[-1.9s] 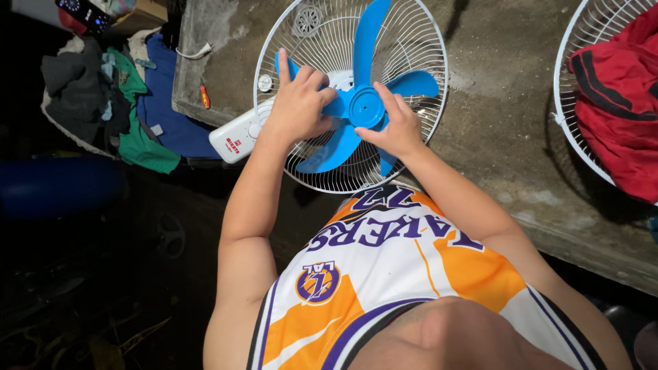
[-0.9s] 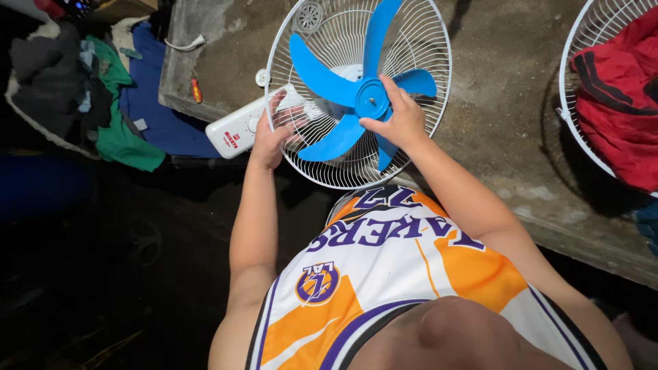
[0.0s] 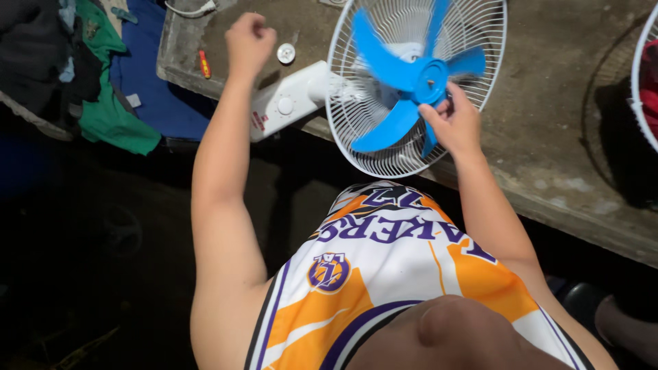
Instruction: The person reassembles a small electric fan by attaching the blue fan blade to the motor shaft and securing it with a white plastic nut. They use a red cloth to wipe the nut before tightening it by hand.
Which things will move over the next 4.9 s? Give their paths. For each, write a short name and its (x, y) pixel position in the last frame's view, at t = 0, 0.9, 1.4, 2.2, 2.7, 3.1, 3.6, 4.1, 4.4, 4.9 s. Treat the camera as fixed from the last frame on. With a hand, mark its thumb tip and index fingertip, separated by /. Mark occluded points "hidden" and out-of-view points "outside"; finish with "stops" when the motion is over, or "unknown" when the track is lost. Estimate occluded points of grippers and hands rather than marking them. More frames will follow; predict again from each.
white electric fan with rear wire guard: (389, 77) (393, 69) (403, 70) (449, 46) stops
blue fan blade: (431, 82) (443, 73) (451, 83) (489, 58) stops
white plastic nut: (286, 53) (275, 7) outside outside outside outside outside hidden hidden hidden
red cloth: (650, 87) (650, 87) (650, 87) (650, 87) outside outside outside outside outside outside
left hand: (268, 27)/(262, 17) (296, 73)/(301, 56) outside (617, 16)/outside outside outside outside outside outside outside
right hand: (421, 109)/(440, 83) (428, 125)/(440, 116) (477, 129)/(488, 123) outside outside outside outside outside outside outside

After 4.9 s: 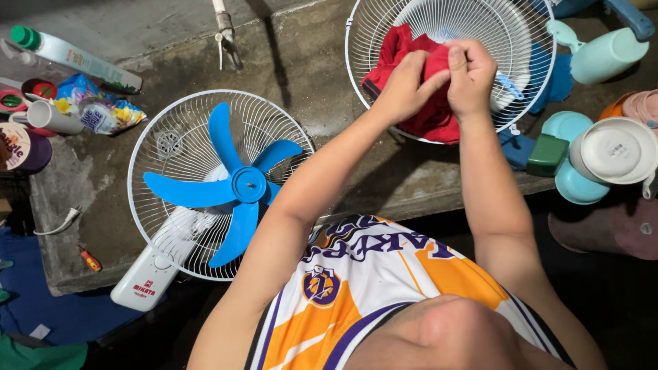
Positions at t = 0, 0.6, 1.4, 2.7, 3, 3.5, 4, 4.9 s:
left hand: (444, 74)/(428, 56) (419, 61)/(424, 67) (422, 64)/(430, 66) (430, 77)/(423, 62) (424, 61)/(420, 68) (422, 62)/(414, 73) (407, 64)/(404, 71) (375, 75)/(367, 34)
right hand: (453, 48)/(451, 50) (423, 74)/(432, 54) (418, 85)/(425, 69) (444, 68)/(436, 59) (434, 62)/(431, 69) (439, 61)/(427, 78) (442, 53)/(443, 57) (452, 51)/(466, 47)

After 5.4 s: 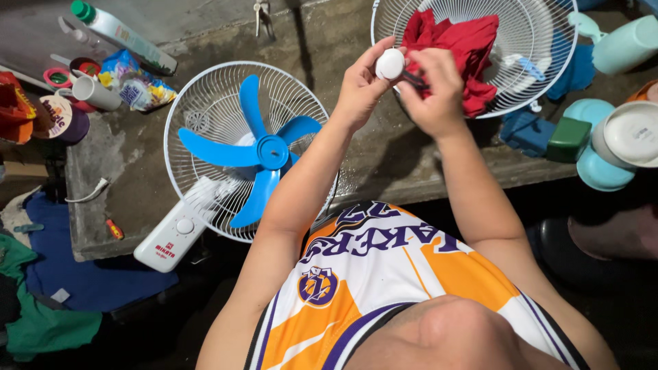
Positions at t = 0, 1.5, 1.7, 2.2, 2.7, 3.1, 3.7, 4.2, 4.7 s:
white plastic nut: (391, 65) (359, 144) (356, 143) (382, 121) (398, 91) (416, 90) (414, 81) (431, 83) (420, 87)
red cloth: (452, 57) (445, 87) (445, 87) (445, 87) (445, 87) (450, 50) (445, 46) (443, 52) (442, 54)
left hand: (395, 77)/(392, 39) (354, 154)/(358, 132) (350, 151)/(354, 128) (382, 138)/(374, 103) (393, 104)/(395, 79) (409, 100)/(413, 77) (412, 85)/(416, 73) (431, 99)/(429, 74) (421, 98)/(424, 76)
right hand: (404, 84)/(414, 58) (376, 150)/(365, 143) (373, 150)/(365, 148) (428, 124)/(432, 127) (489, 98)/(495, 97) (437, 90)/(445, 93) (426, 98)/(425, 88) (444, 80)/(441, 86) (430, 87)/(432, 82)

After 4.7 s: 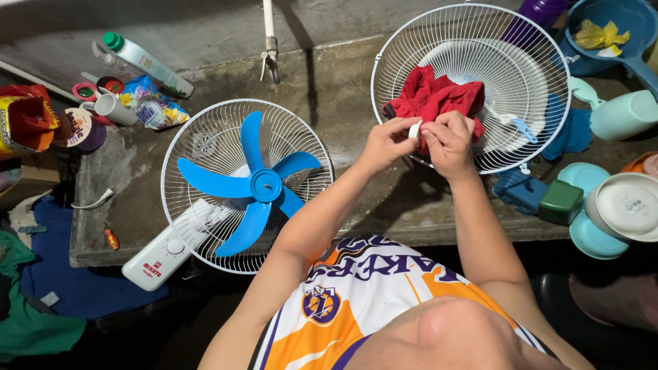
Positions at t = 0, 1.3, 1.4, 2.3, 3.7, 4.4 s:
white electric fan with rear wire guard: (231, 195) (231, 195) (231, 195) (231, 195) (219, 186) (219, 183)
blue fan blade: (266, 186) (266, 186) (266, 186) (266, 186) (253, 178) (251, 175)
white plastic nut: (415, 131) (411, 114) (408, 115) (330, 156) (293, 170) (288, 171)
red cloth: (437, 103) (441, 109) (441, 116) stops
left hand: (417, 141)/(420, 121) (401, 125)/(405, 103) (398, 125)/(404, 103) (314, 182)/(314, 165) (210, 207)/(174, 170) (210, 202)/(185, 168)
right hand: (424, 132)/(426, 128) (453, 119)/(466, 103) (428, 134)/(448, 103) (327, 172)/(334, 142) (292, 183)/(292, 164) (290, 184)/(286, 165)

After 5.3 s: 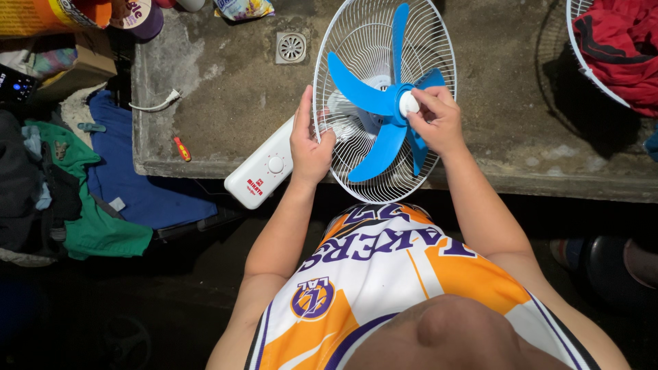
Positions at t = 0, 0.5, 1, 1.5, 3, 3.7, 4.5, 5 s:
left hand: (329, 130)/(308, 88) (328, 130)/(309, 88) (328, 130)/(309, 88) (385, 161)/(379, 138) (389, 170)/(379, 145) (391, 169)/(379, 146) (386, 168)/(376, 143) (376, 164)/(371, 145)

